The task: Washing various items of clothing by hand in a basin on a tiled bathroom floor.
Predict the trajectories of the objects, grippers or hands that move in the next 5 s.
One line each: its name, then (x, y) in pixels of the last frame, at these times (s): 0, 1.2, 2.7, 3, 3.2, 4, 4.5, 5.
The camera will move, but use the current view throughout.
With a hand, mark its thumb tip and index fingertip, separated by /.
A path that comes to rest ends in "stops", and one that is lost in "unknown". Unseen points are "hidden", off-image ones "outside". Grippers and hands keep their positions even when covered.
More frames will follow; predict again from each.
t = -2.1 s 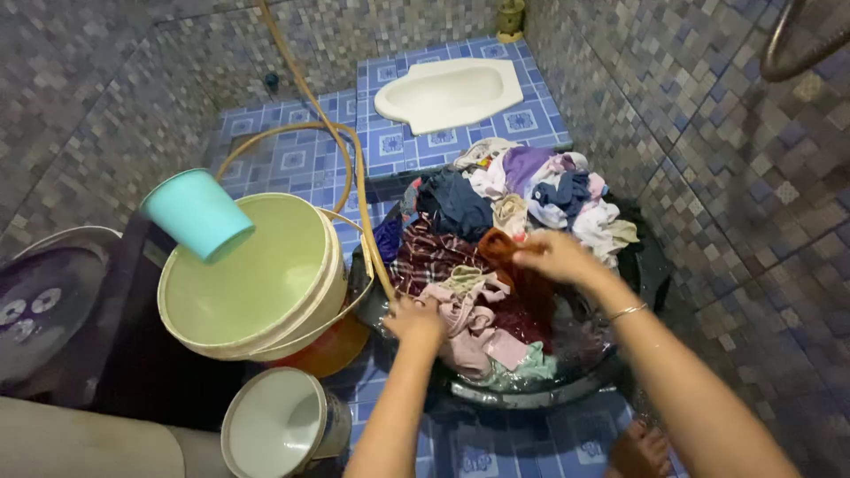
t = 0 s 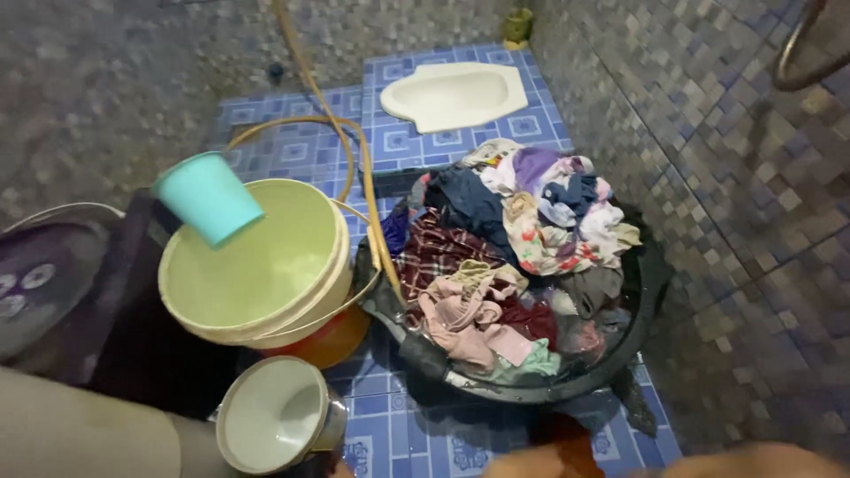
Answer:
rust-orange cloth: (568, 445) (584, 430) hidden hidden (694, 320) (575, 331) (506, 238) (506, 259)
white floral garment: (542, 244) (563, 279) (533, 301) stops
left hand: (567, 469)/(576, 463) (495, 338)/(479, 274) (494, 304)/(494, 247) (481, 288)/(488, 239) (481, 286)/(487, 237) (473, 297)/(471, 260) (483, 255)/(492, 260) (495, 219)/(496, 239)
right hand: (633, 427)/(619, 418) (499, 316)/(500, 302) unknown

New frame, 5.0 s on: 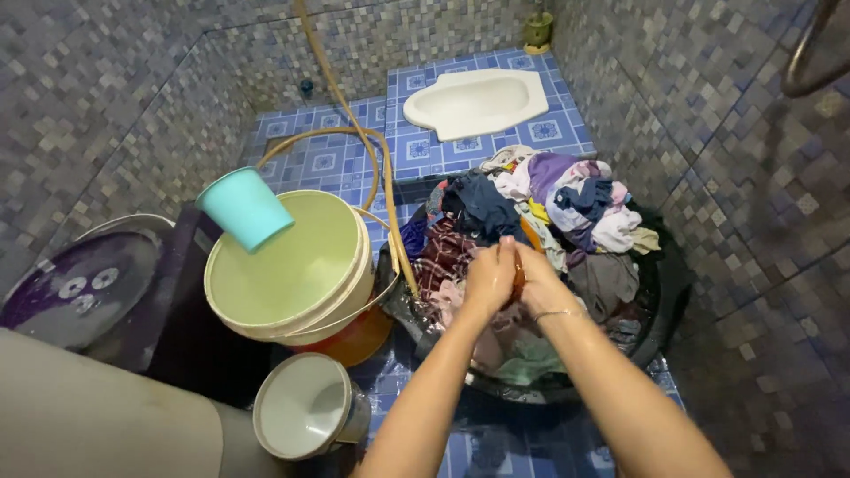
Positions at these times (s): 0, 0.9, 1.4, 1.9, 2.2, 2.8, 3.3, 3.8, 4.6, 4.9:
rust-orange cloth: (518, 275) (284, 256) (299, 242) (281, 232) (285, 238) stops
turquoise water dipper: (247, 207) (217, 214) (202, 187) (57, 241) (50, 240) (112, 233) stops
maroon plaid garment: (445, 255) (445, 255) (445, 255) (445, 255) (445, 255) (454, 259) (447, 252) (461, 236) (461, 253) (457, 261)
left hand: (505, 236)/(508, 255) (294, 252)/(270, 251) (292, 254)/(271, 242) (227, 239)/(208, 231) (236, 241)/(218, 238) (410, 249)/(405, 230) (444, 277)/(429, 247) (430, 208)/(431, 213) (452, 262)/(438, 262) (440, 256)/(434, 247)
right hand: (505, 237)/(499, 246) (223, 219)/(203, 170) (162, 191)/(168, 170) (54, 260)/(43, 255) (74, 256)/(33, 226) (444, 318)/(437, 287) (439, 286)/(452, 270) (450, 235)/(457, 238) (461, 274)/(471, 268) (455, 258)/(467, 258)

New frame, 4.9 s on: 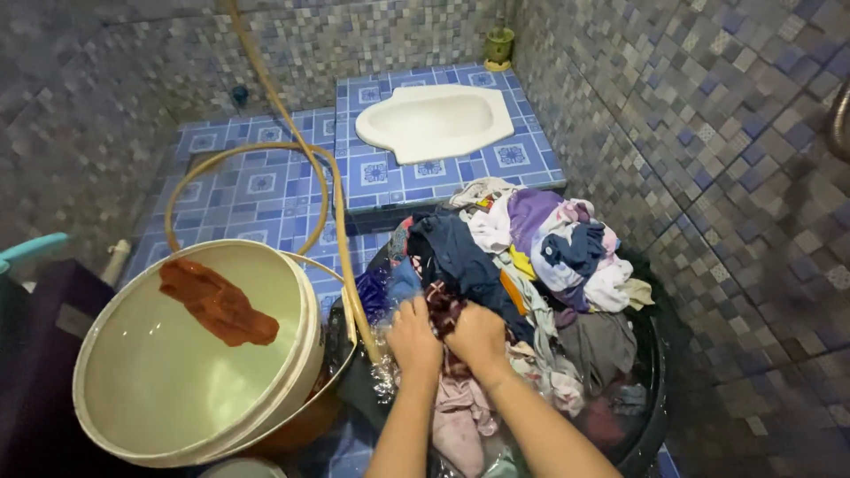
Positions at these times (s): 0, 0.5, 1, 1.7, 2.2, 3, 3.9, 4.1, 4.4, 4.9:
maroon plaid garment: (446, 316) (466, 300) (457, 324) (432, 331) (473, 379) (273, 302) (228, 349) stops
cream underwear: hidden hidden hidden hidden hidden hidden hidden (454, 367) (497, 353) (490, 366)
pale pink bra: (461, 418) (461, 418) (461, 418) (461, 418) (461, 418) (461, 418) (461, 418) (461, 418) (473, 396) (410, 372)
left hand: (429, 315)/(420, 303) (442, 229)/(463, 242) (436, 329)/(418, 282) (411, 332)/(424, 333) (456, 353)/(477, 355) (274, 289)/(257, 296) (451, 407)/(432, 364) (449, 405)/(437, 355) (460, 368)/(461, 329) (473, 345)/(464, 333)
right hand: (447, 318)/(461, 317) (468, 255)/(468, 269) (471, 329)/(467, 323) (433, 336)/(442, 327) (473, 309)/(484, 326) (299, 241)/(283, 245) (469, 391)/(452, 372) (465, 365)/(467, 359) (498, 309)/(501, 323) (481, 325)/(479, 316)

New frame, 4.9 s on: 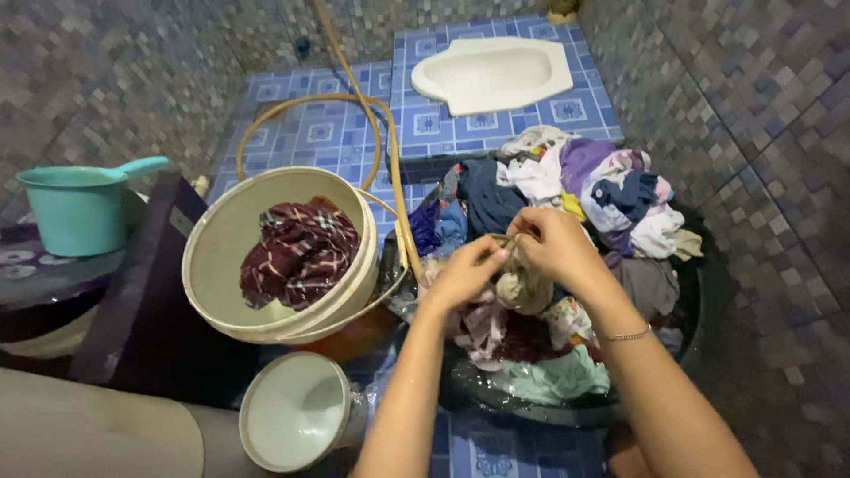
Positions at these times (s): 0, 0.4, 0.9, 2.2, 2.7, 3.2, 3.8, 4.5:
cream underwear: (522, 281) (494, 340) (506, 317) (528, 298) (548, 318) (576, 324) (533, 340) (545, 336)
purple and white underwear: (493, 255) (499, 256) (507, 280) stops
left hand: (507, 265)/(500, 255) (487, 297)/(473, 292) (488, 293)/(485, 278) (518, 267)/(514, 262) (527, 342)/(517, 330) (555, 319)/(547, 314) (517, 355)/(521, 347) (545, 322)/(566, 324)
right hand: (516, 241)/(515, 234) (483, 309)/(485, 296) (497, 276)/(494, 276) (573, 293)/(555, 296) (535, 355)/(534, 353) (602, 312)/(591, 303) (548, 340)/(546, 335) (577, 327)/(572, 335)

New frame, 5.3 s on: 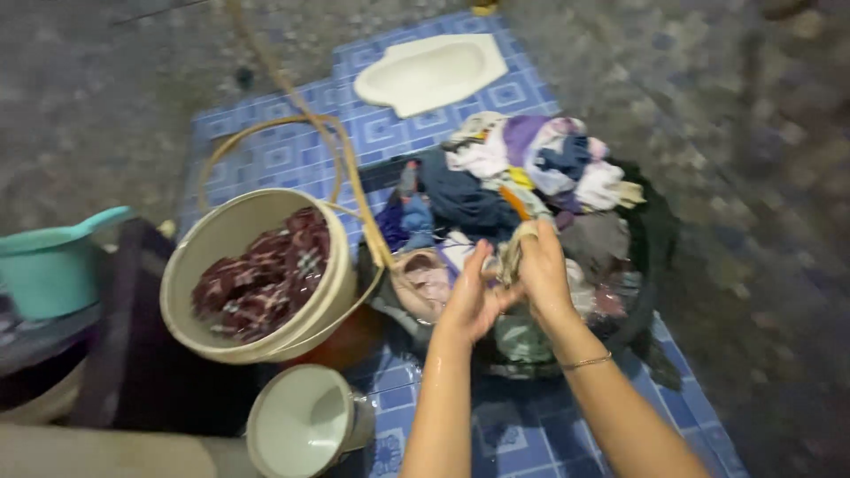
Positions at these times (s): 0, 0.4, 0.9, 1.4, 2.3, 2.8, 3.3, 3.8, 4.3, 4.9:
cream underwear: (511, 255) (277, 221) (263, 278) stops
mint green underwear: (522, 339) (522, 339) (522, 339) (518, 296) (527, 297) (538, 286) (490, 286) (252, 224) stops
dark red underwear: hidden hidden hidden hidden hidden hidden hidden (508, 317) (527, 313) (559, 229)
left hand: (476, 246)/(483, 243) (255, 235)/(222, 222) (423, 215)/(414, 199) (526, 317)/(509, 303) (521, 297)/(524, 309) (514, 264)/(533, 272) (473, 251)/(453, 252) (327, 247)/(319, 240) (520, 316)/(512, 297) (516, 213)/(523, 191)
right hand: (525, 235)/(517, 234) (301, 199)/(283, 199) (478, 308)/(484, 287) (519, 309)/(526, 301) (529, 306)/(533, 297) (537, 264)/(538, 268) (487, 264)/(460, 267) (350, 227)/(334, 235) (528, 325)/(527, 299) (597, 208)/(584, 199)

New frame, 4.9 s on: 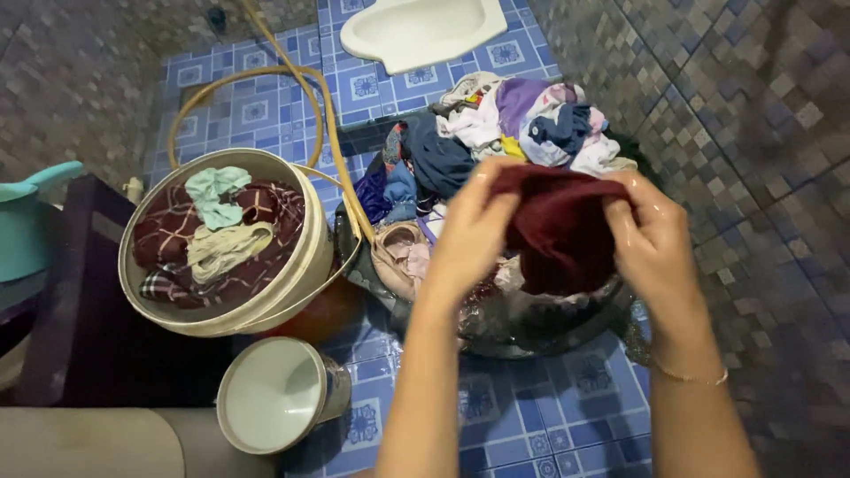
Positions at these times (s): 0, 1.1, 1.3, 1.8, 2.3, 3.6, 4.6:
dark red underwear: (560, 226) (497, 323) (517, 303) (495, 290) (497, 295) (220, 217) (220, 217)
purple and white underwear: (433, 223) (433, 223) (433, 223) (433, 223) (433, 223) (433, 223) (457, 243)
left hand: (512, 202)/(522, 177) (492, 273)/(518, 290) (505, 270)/(528, 277) (479, 270)/(498, 274) (466, 282)/(490, 286) (193, 277)/(224, 239) (464, 300)/(455, 289)
right hand: (602, 202)/(588, 190) (494, 276)/(506, 285) (526, 244)/(536, 258) (511, 286)/(510, 267) (507, 313)/(510, 285) (267, 215)/(251, 229) (464, 276)/(479, 241)

